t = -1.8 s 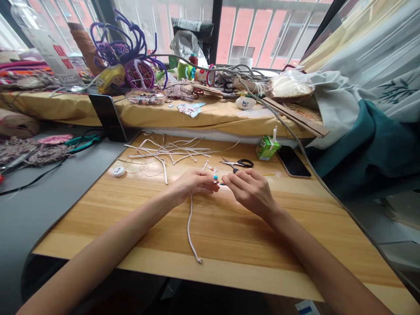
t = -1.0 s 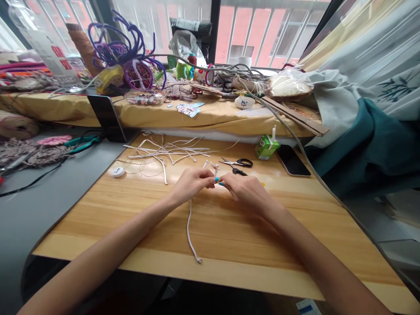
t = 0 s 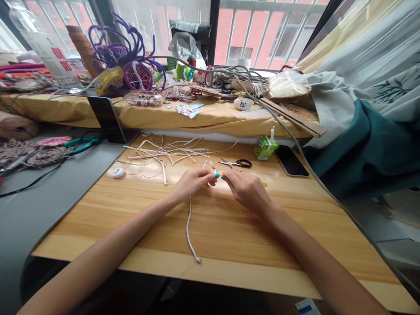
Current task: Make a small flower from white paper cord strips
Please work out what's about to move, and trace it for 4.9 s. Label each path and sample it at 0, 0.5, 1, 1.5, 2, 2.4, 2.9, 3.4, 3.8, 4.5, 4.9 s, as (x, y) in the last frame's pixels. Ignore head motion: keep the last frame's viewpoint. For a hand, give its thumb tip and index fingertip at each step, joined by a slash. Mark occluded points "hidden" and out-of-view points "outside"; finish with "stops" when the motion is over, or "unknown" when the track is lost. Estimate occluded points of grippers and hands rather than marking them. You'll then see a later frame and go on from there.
small white paper cord flower: (217, 177) (211, 177) (210, 178) (211, 179) (211, 180) (210, 180) (210, 181) (212, 182) (216, 184) (209, 171) (218, 174)
left hand: (217, 174)/(215, 182) (211, 168)/(212, 171) (210, 169)/(211, 174) (212, 171)/(212, 175) (214, 174)/(212, 175) (212, 173)/(212, 175) (212, 174)/(212, 176) (212, 174)/(213, 177) (216, 178)/(218, 179) (212, 170)/(209, 172) (215, 172)/(218, 177)
right hand: (226, 179)/(224, 179) (226, 183)/(219, 182) (223, 183)/(218, 183) (223, 182)/(214, 183) (220, 185)/(217, 181) (223, 184)/(214, 179) (224, 184)/(217, 183) (223, 181)/(215, 180) (224, 181)/(216, 184) (231, 169)/(230, 169) (222, 175)/(219, 182)

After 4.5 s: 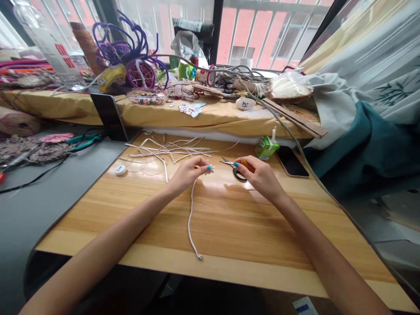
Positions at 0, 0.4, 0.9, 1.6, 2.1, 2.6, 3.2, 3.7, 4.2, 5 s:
small white paper cord flower: (211, 170) (220, 173) (219, 174) (218, 180) (217, 181) (221, 170) (218, 180) (218, 176) (215, 181) (215, 181)
thin yellow craft tool: hidden hidden (229, 173) (231, 177) (233, 180) (240, 173) (235, 175) (231, 177) (226, 175) (223, 180)
left hand: (214, 169)/(210, 171) (217, 171)/(220, 176) (217, 172)/(220, 176) (216, 175)/(218, 181) (214, 175)/(216, 184) (218, 171)/(219, 173) (218, 177)/(218, 181) (215, 173)/(219, 171) (210, 175)/(216, 174) (211, 176)/(216, 176)
right hand: (233, 168)/(231, 168) (224, 174)/(221, 180) (221, 175)/(218, 184) (221, 178)/(215, 177) (221, 179)/(219, 181) (228, 170)/(222, 174) (223, 178)/(220, 178) (223, 177)/(222, 182) (228, 178)/(222, 172) (226, 181)/(223, 181)

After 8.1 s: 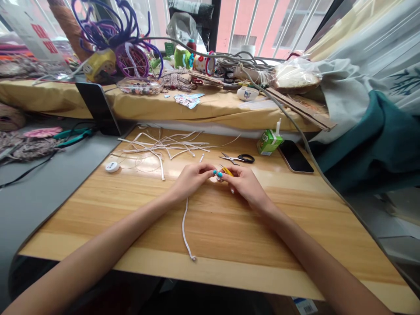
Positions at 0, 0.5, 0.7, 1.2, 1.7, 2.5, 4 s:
right hand: (219, 172)/(217, 174) (219, 174)/(217, 173) (218, 176)/(215, 178) (217, 178)/(217, 183) (216, 179)/(216, 184) (218, 180)/(217, 185) (226, 168)/(224, 169)

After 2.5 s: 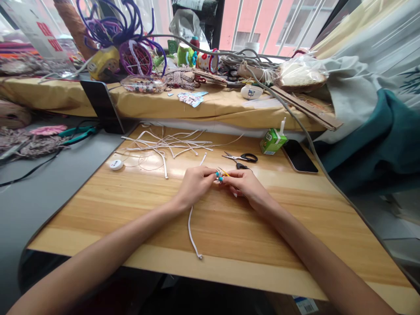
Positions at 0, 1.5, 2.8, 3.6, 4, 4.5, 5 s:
small white paper cord flower: (219, 177) (219, 169) (217, 169) (218, 171) (223, 168) stops
thin yellow craft tool: (226, 174) (234, 164) (226, 169) (225, 171) (228, 171) stops
left hand: (216, 174)/(222, 179) (219, 174)/(223, 170) (213, 171)/(217, 168) (214, 171)/(216, 169) (221, 172)/(220, 168) stops
right hand: (221, 179)/(220, 184) (229, 167)/(227, 168) (229, 173)/(223, 173) (227, 174)/(223, 172) (233, 174)/(229, 167) (237, 177)/(233, 165) (236, 178)/(230, 165)

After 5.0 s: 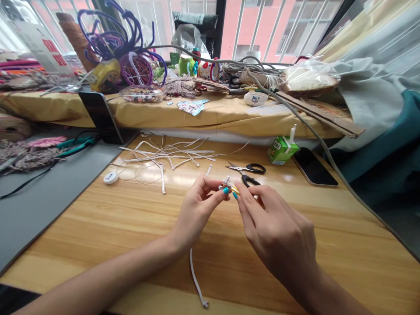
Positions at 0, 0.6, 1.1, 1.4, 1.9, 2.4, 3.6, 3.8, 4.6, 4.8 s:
small white paper cord flower: (226, 183) (227, 183) (227, 184) (226, 183) (226, 183) (228, 187) (228, 187) (227, 188) (220, 189) (219, 188)
left hand: (227, 190)/(223, 187) (225, 191)/(223, 188) (227, 191)/(223, 189) (227, 191)/(223, 188) (225, 191)/(222, 189) (224, 194)/(224, 193) (223, 189)/(227, 190) (222, 188)/(224, 188) (214, 187)/(216, 191) (215, 187)/(213, 191)
right hand: (242, 197)/(235, 181) (242, 196)/(236, 182) (242, 195)/(237, 180) (240, 196)/(236, 182) (241, 195)/(237, 181) (241, 196)/(237, 184) (241, 191)/(241, 189) (240, 192)/(239, 192) (231, 199)/(225, 194) (229, 199)/(224, 194)

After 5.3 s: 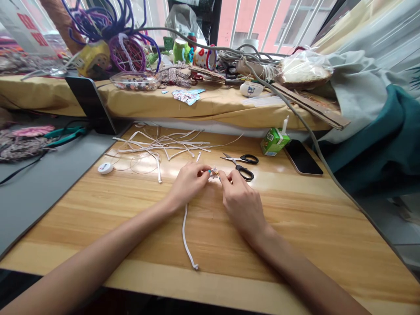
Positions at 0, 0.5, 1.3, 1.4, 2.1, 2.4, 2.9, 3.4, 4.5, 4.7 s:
small white paper cord flower: (214, 173) (211, 167) (215, 171) (215, 174) (214, 177) (214, 177) (213, 182) (211, 179) (215, 178) (218, 176)
thin yellow craft tool: (219, 174) (220, 174) (220, 174) (219, 175) (220, 178) (221, 178) (217, 179) (259, 208) (220, 178) hidden
right hand: (228, 182)/(220, 175) (226, 179)/(221, 171) (228, 181)/(222, 175) (228, 183)/(222, 178) (231, 180)/(223, 178) (230, 179)/(224, 178) (226, 187)/(221, 187) (223, 184)/(220, 184) (227, 182)/(219, 179) (227, 180)/(217, 179)

